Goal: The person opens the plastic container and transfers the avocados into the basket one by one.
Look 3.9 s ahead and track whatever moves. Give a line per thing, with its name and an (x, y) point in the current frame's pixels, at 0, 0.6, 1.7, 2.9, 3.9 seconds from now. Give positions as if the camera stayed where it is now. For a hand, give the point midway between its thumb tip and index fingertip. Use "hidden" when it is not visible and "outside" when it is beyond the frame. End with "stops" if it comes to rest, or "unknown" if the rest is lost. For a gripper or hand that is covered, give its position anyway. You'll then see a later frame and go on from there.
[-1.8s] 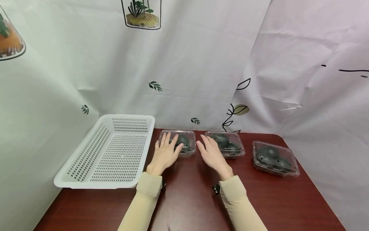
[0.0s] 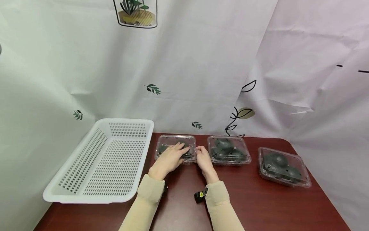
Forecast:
left hand: (184, 156) (181, 153) (183, 155) (187, 159) (191, 160)
right hand: (194, 150) (191, 154) (191, 158) (194, 159) (191, 162)

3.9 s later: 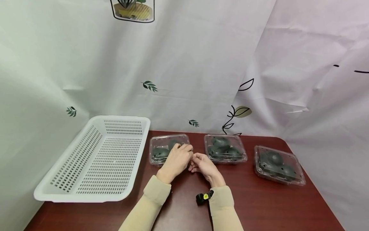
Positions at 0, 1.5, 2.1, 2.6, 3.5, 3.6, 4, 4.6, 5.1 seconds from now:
left hand: (187, 158) (164, 159) (157, 159) (157, 158) (161, 159) (161, 157) (158, 153) stops
right hand: (187, 160) (192, 159) (192, 159) (187, 159) (162, 162) (161, 163) (161, 165) (195, 147) (192, 140)

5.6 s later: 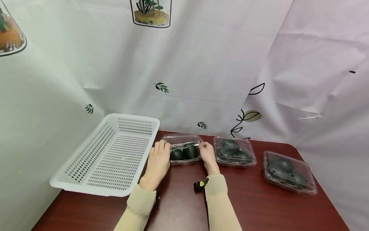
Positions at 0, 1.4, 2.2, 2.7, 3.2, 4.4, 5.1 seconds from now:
clear plastic clamshell container: (182, 149) (184, 149) (183, 143) (184, 141) stops
left hand: (166, 150) (166, 132) (168, 113) (171, 111) (171, 112) (190, 142) (193, 150)

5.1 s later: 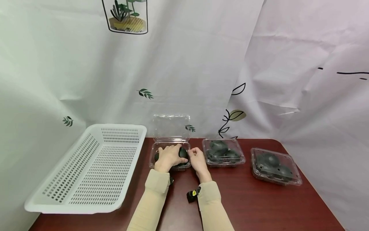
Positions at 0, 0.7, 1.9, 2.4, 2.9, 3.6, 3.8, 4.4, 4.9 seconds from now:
dark green avocado: (182, 154) (182, 154) (183, 154) (182, 148) (176, 135) (148, 122) (141, 126) (123, 136) (122, 144)
left hand: (182, 154) (183, 154) (182, 153) (181, 149) (175, 136) (145, 122) (137, 125) (119, 136) (118, 145)

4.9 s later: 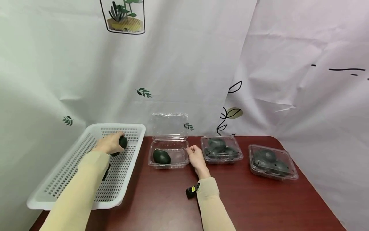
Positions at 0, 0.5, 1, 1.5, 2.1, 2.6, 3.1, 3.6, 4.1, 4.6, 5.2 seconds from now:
dark green avocado: (122, 142) (125, 145) (124, 146) hidden hidden (110, 148) stops
dark green avocado: (161, 157) (161, 157) (161, 157) (161, 157) (161, 157) (161, 157) (161, 157) (163, 158) (166, 158) (168, 158) (168, 150)
left hand: (118, 144) (120, 146) (121, 145) (120, 135) (139, 128) (155, 142) (163, 152) (160, 154) (160, 159) (165, 159) (164, 152)

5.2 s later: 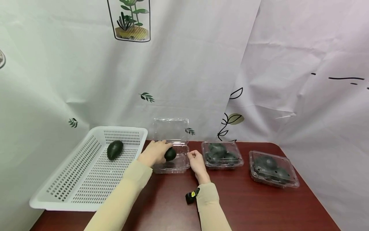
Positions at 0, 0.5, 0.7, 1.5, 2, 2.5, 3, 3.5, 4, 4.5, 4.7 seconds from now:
dark green avocado: (169, 153) (156, 137) (146, 134) (132, 144) (132, 148) (131, 151) (131, 152) (128, 158) stops
left hand: (165, 155) (153, 138) (142, 135) (127, 146) (126, 151) (125, 153) (127, 149) (129, 143) (135, 137) (161, 136) (173, 138)
right hand: (186, 156) (185, 156) (185, 156) (185, 156) (185, 156) (185, 156) (185, 156) (186, 156) (187, 155) (203, 148) (212, 147)

